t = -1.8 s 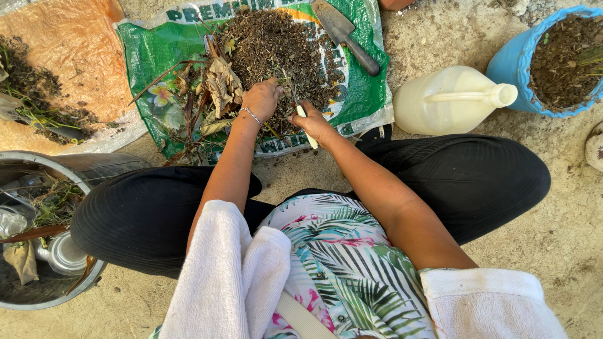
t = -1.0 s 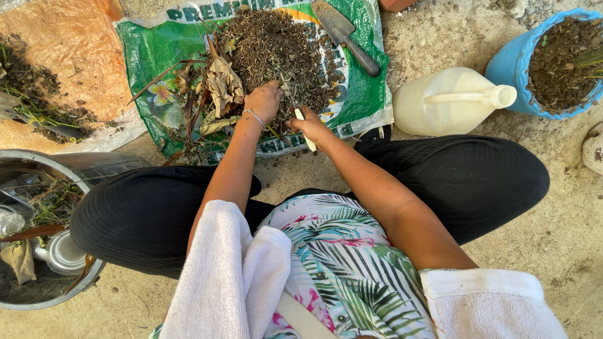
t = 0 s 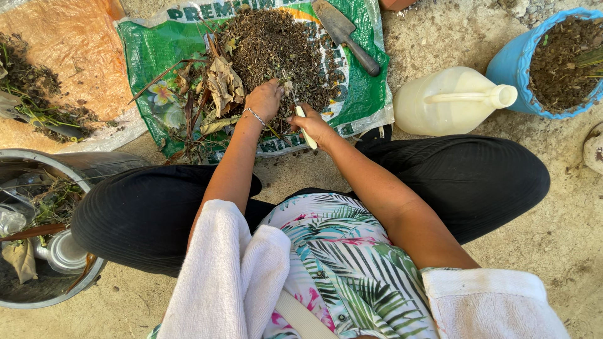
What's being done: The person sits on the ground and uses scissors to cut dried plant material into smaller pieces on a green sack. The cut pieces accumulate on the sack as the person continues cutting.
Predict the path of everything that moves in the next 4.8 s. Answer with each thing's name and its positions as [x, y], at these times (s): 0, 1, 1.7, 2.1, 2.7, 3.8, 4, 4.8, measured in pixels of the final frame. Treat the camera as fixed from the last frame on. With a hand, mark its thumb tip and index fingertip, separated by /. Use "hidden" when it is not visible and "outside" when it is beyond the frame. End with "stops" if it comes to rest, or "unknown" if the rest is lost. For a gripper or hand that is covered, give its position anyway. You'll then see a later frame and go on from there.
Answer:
white-handled scissors: [298, 107] [297, 113] [299, 117] [303, 120] [297, 121] [301, 118] [300, 117] [299, 109]
left hand: [281, 88]/[277, 86] [281, 89]/[272, 89] [282, 94]/[278, 93] [284, 95]/[279, 93] [277, 101]/[273, 97] [277, 98]/[276, 95] [276, 96]/[274, 89] [274, 88]/[270, 86]
right hand: [287, 119]/[290, 108] [289, 127]/[291, 117] [294, 135]/[295, 122] [300, 136]/[306, 121] [297, 139]/[302, 121] [298, 133]/[302, 119] [295, 132]/[301, 115] [294, 125]/[298, 116]

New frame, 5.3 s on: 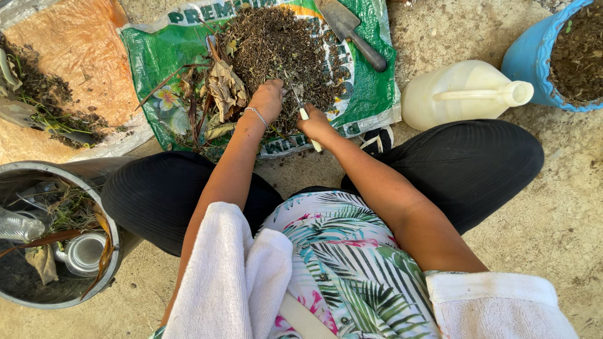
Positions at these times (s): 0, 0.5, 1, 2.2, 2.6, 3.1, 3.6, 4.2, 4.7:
white-handled scissors: [301, 109] [303, 108] [305, 108] [302, 111] [311, 108] [311, 97] [309, 90] [300, 115] [303, 118]
bunch of thin plant stems: [284, 91] [285, 90] [284, 90] [282, 91] [283, 98] stops
left hand: [282, 91]/[279, 91] [279, 95]/[279, 90] [285, 93]/[276, 90] [284, 90]/[275, 92] [290, 97]/[260, 68] [283, 73]/[274, 72] [299, 113]/[287, 103] [280, 99]/[278, 97] [286, 99]/[280, 101]
right hand: [298, 125]/[301, 117] [297, 124]/[305, 106] [299, 124]/[305, 107] [301, 125]/[302, 114] [304, 124]/[306, 114] [298, 111]/[304, 95] [297, 106]/[301, 91] [288, 130]/[300, 110] [301, 133]/[307, 120]

